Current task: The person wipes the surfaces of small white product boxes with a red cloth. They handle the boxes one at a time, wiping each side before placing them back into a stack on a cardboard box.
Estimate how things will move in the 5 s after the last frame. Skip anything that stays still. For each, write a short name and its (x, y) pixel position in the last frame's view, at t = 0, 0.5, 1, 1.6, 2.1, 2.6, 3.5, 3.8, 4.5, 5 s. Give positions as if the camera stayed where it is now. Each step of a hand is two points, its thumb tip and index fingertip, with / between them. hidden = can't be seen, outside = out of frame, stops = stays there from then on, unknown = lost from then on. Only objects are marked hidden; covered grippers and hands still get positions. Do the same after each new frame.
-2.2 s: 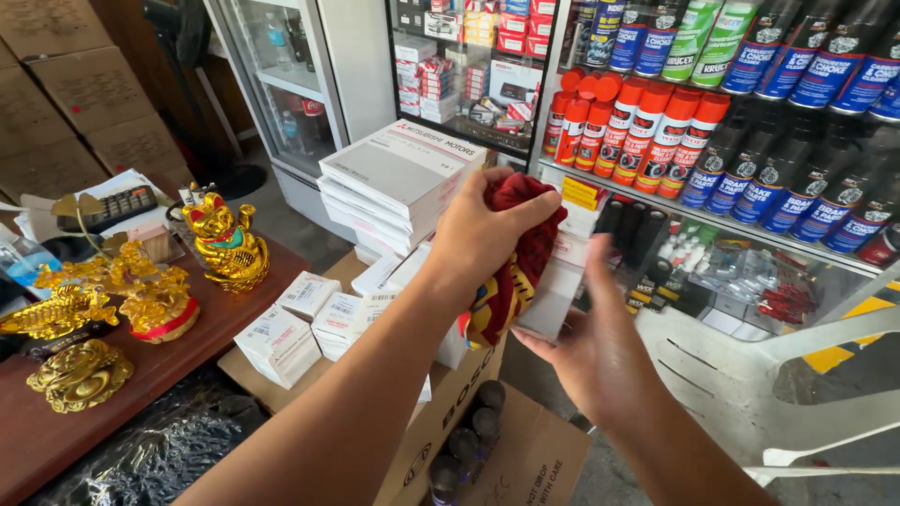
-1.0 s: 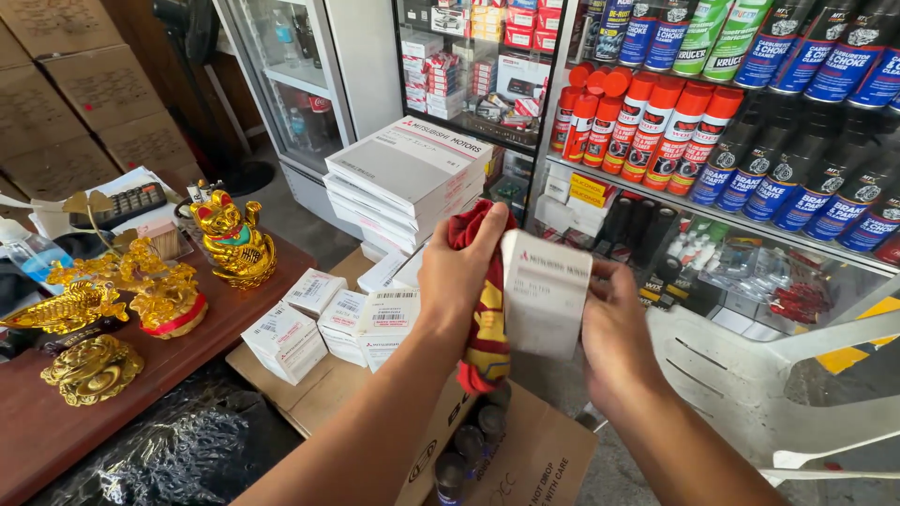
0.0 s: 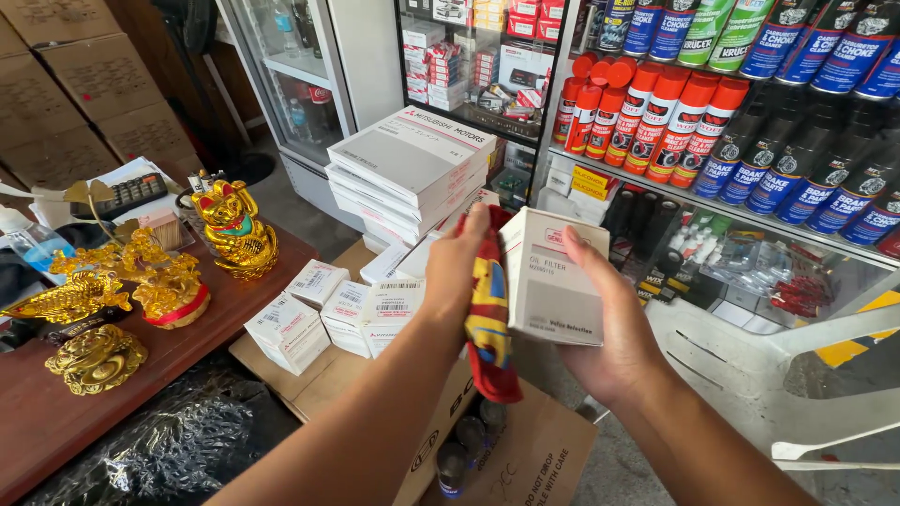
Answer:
red cloth with yellow and blue print: (489, 309) (568, 227) (518, 278) (552, 278) (415, 300) (293, 389) (301, 394) (302, 384) (357, 302) (553, 304)
small white oil filter box: (554, 277) (598, 259) (558, 277) (587, 293) (492, 300) (354, 381) (362, 406) (355, 397) (408, 382) (408, 382)
small white oil filter box: (347, 316) (347, 316) (347, 316) (347, 316) (347, 316) (347, 316) (346, 322) (344, 311) (445, 230) (589, 337)
left hand: (482, 204)/(497, 217) (581, 218)/(564, 163) (549, 208)/(519, 205) (577, 268)/(575, 236) (410, 206)/(407, 232) (326, 315)/(330, 283) (341, 344)/(351, 290) (342, 327)/(340, 291) (442, 229)/(440, 155) (613, 214)/(566, 217)
right hand: (576, 234)/(537, 238) (622, 230)/(573, 216) (578, 252)/(535, 242) (592, 257)/(560, 242) (536, 268)/(504, 265) (382, 423)/(392, 332) (372, 440)/(406, 404) (364, 445)/(397, 400) (504, 201)/(459, 206) (596, 271)/(541, 262)

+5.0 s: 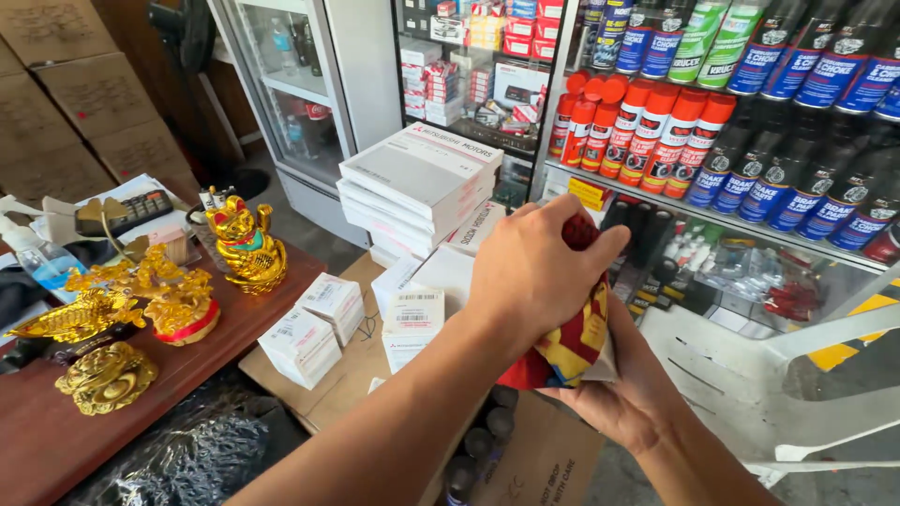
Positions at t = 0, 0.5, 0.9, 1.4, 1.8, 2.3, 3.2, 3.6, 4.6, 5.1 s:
red cloth with yellow and blue print: (570, 320) (527, 257) (549, 323) (529, 258) (618, 259) (557, 231) (575, 255) (645, 285) (740, 259) (898, 252)
small white oil filter box: (605, 351) (609, 298) (629, 302) (619, 294) (637, 344) (655, 258) (652, 263) (746, 280) (862, 249) outside
left hand: (625, 234)/(578, 236) (528, 169)/(522, 191) (638, 223)/(609, 226) (534, 175)/(522, 191) (690, 268)/(644, 254) (525, 165)/(569, 187) (576, 172)/(585, 202) (671, 190)/(678, 222) (776, 169)/(726, 192) outside/(899, 185)
right hand: (606, 287)/(552, 279) (659, 269)/(598, 263) (656, 260)/(618, 254) (666, 257)/(620, 272) (659, 272)/(624, 279) (709, 252)/(660, 245) (679, 254)/(686, 260) (772, 253)/(713, 251) outside/(804, 230) outside

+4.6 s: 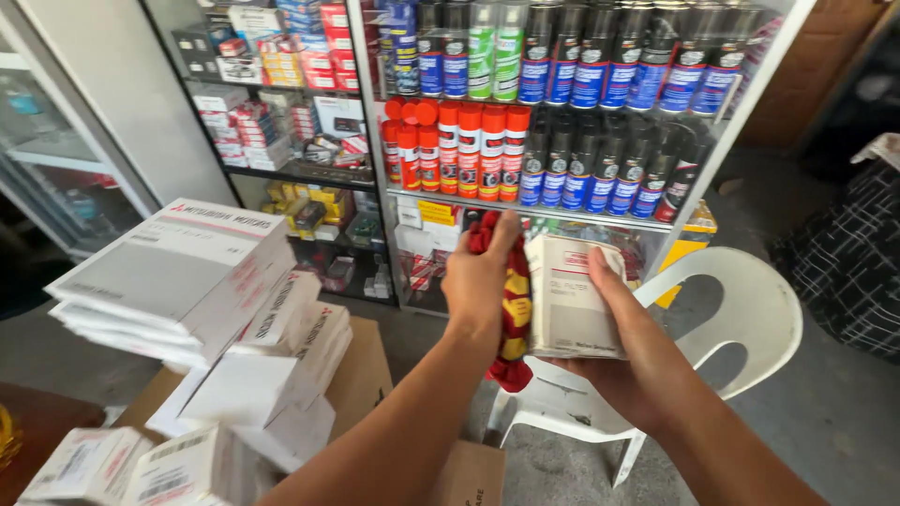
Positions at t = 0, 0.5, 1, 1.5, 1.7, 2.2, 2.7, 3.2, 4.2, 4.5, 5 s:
red cloth with yellow and blue print: (512, 302) (621, 274) (601, 253) (584, 253) (587, 236) (726, 201) (651, 177) (689, 203) (656, 199) (681, 224) (603, 238)
small white oil filter box: (577, 297) (672, 262) (663, 249) (662, 245) (669, 230) (690, 214) (709, 199) (712, 216) (713, 218) (701, 234) (674, 224)
left hand: (513, 216)/(494, 233) (644, 179)/(616, 207) (618, 176)/(660, 202) (585, 182)/(583, 214) (580, 162)/(582, 197) (763, 130)/(715, 140) (643, 92)/(646, 127) (715, 125)/(685, 140) (683, 104)/(665, 128) (779, 132)/(729, 153) (644, 150)/(636, 176)
right hand: (597, 252)/(549, 269) (701, 219)/(638, 232) (718, 224)/(663, 231) (705, 194)/(655, 207) (685, 190)/(668, 190) (721, 179)/(678, 181) (750, 179)/(696, 176) (732, 183)/(683, 184) (689, 229)/(709, 183) (663, 252)/(704, 191) (652, 248)/(696, 168)

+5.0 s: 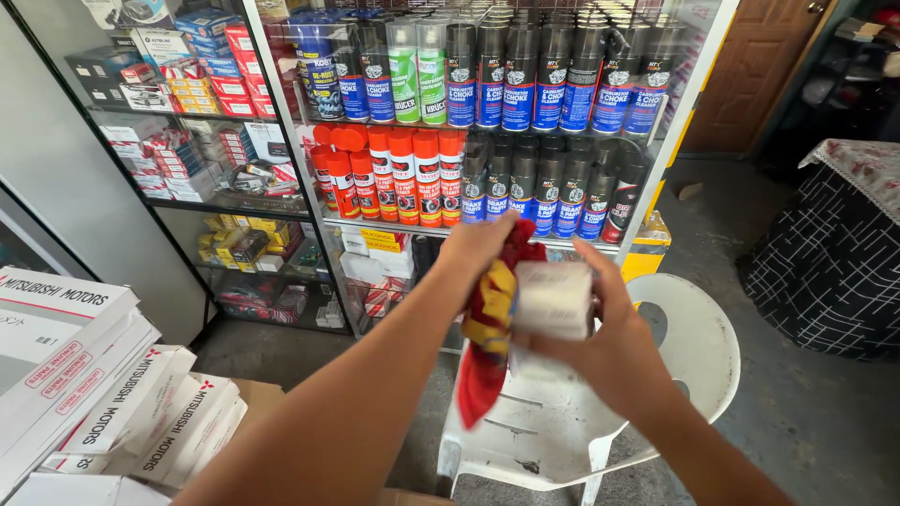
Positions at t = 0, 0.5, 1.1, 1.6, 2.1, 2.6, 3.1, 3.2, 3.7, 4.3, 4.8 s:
red cloth with yellow and blue print: (489, 316) (514, 311) (530, 272) (458, 316) (449, 323) (435, 329) (400, 353) (407, 371) (293, 450) outside outside
small white oil filter box: (551, 315) (567, 314) (566, 305) (513, 297) (506, 309) (482, 297) (452, 331) (448, 355) (299, 450) outside outside
left hand: (528, 213)/(528, 239) (555, 254)/(520, 239) (558, 220)/(515, 214) (477, 228)/(491, 254) (437, 228)/(434, 256) (423, 230)/(450, 244) (392, 257)/(384, 274) (391, 276)/(390, 285) (259, 362)/(300, 380) outside outside
right hand: (525, 347)/(579, 243) (580, 240)/(569, 278) (557, 262)/(578, 280) (532, 252)/(532, 267) (495, 271)/(524, 285) (490, 269)/(467, 260) (443, 317)/(466, 288) (430, 335)/(459, 298) (298, 421)/(346, 377) outside/(81, 443) outside

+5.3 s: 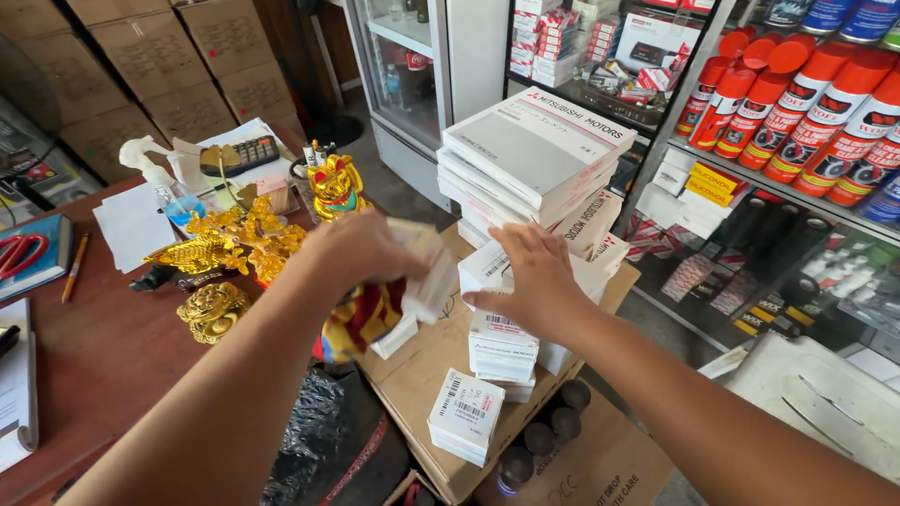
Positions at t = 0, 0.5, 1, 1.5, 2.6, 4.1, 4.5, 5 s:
red cloth with yellow and blue print: (359, 316) (391, 362) (353, 338) (453, 272) (596, 231) (645, 275) (713, 274) (777, 175)
small white oil filter box: (425, 270) (445, 341) stops
small white oil filter box: (395, 336) (387, 308) (378, 280) (560, 226) (705, 264) (777, 379) (881, 287) outside
left hand: (428, 271)/(385, 249) (430, 334)/(394, 284) (386, 304)/(360, 286) (523, 212)/(510, 199) (637, 125)/(666, 156) (714, 222)/(698, 224) (789, 213)/(730, 216) (824, 154)/(797, 131)
right hand: (467, 305)/(493, 223) (478, 327)/(513, 258) (460, 294)/(484, 237) (578, 194)/(499, 202) (801, 236)/(696, 228) (811, 366)/(761, 291) outside/(829, 220) outside/(872, 182)

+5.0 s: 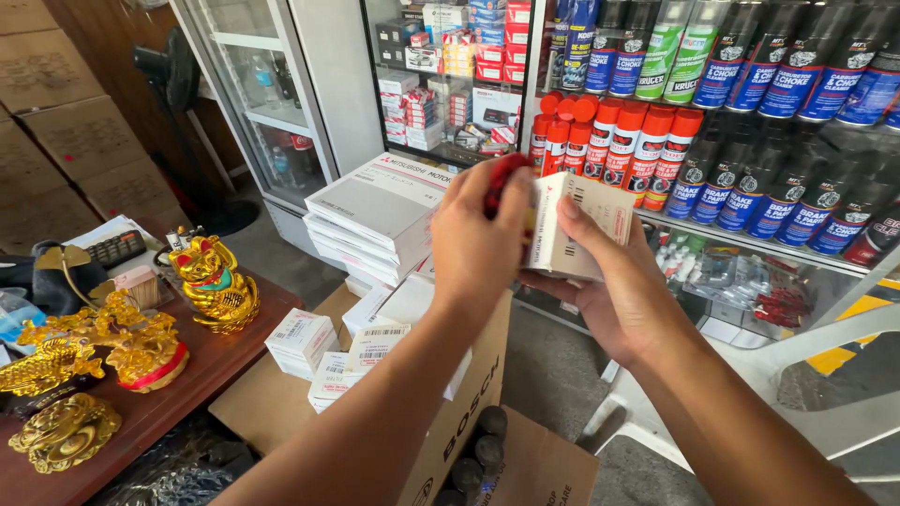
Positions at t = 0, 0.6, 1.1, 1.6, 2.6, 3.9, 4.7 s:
red cloth with yellow and blue print: (506, 190) (500, 285) (561, 251) (521, 101) (586, 128) (397, 235) (249, 338)
small white oil filter box: (579, 228) (545, 245) (614, 253) (615, 240) (632, 173) (467, 233) (339, 282)
left hand: (519, 173)/(513, 160) (528, 233)/(507, 227) (594, 217)/(578, 193) (557, 62)/outside (625, 115)/(581, 65) (393, 178)/(416, 185) (312, 297)/(274, 243)
right hand: (569, 206)/(562, 186) (604, 211)/(572, 225) (617, 196)/(583, 201) (664, 189)/(608, 195) (654, 138)/(601, 141) (482, 207)/(450, 202) (335, 288)/(333, 224)

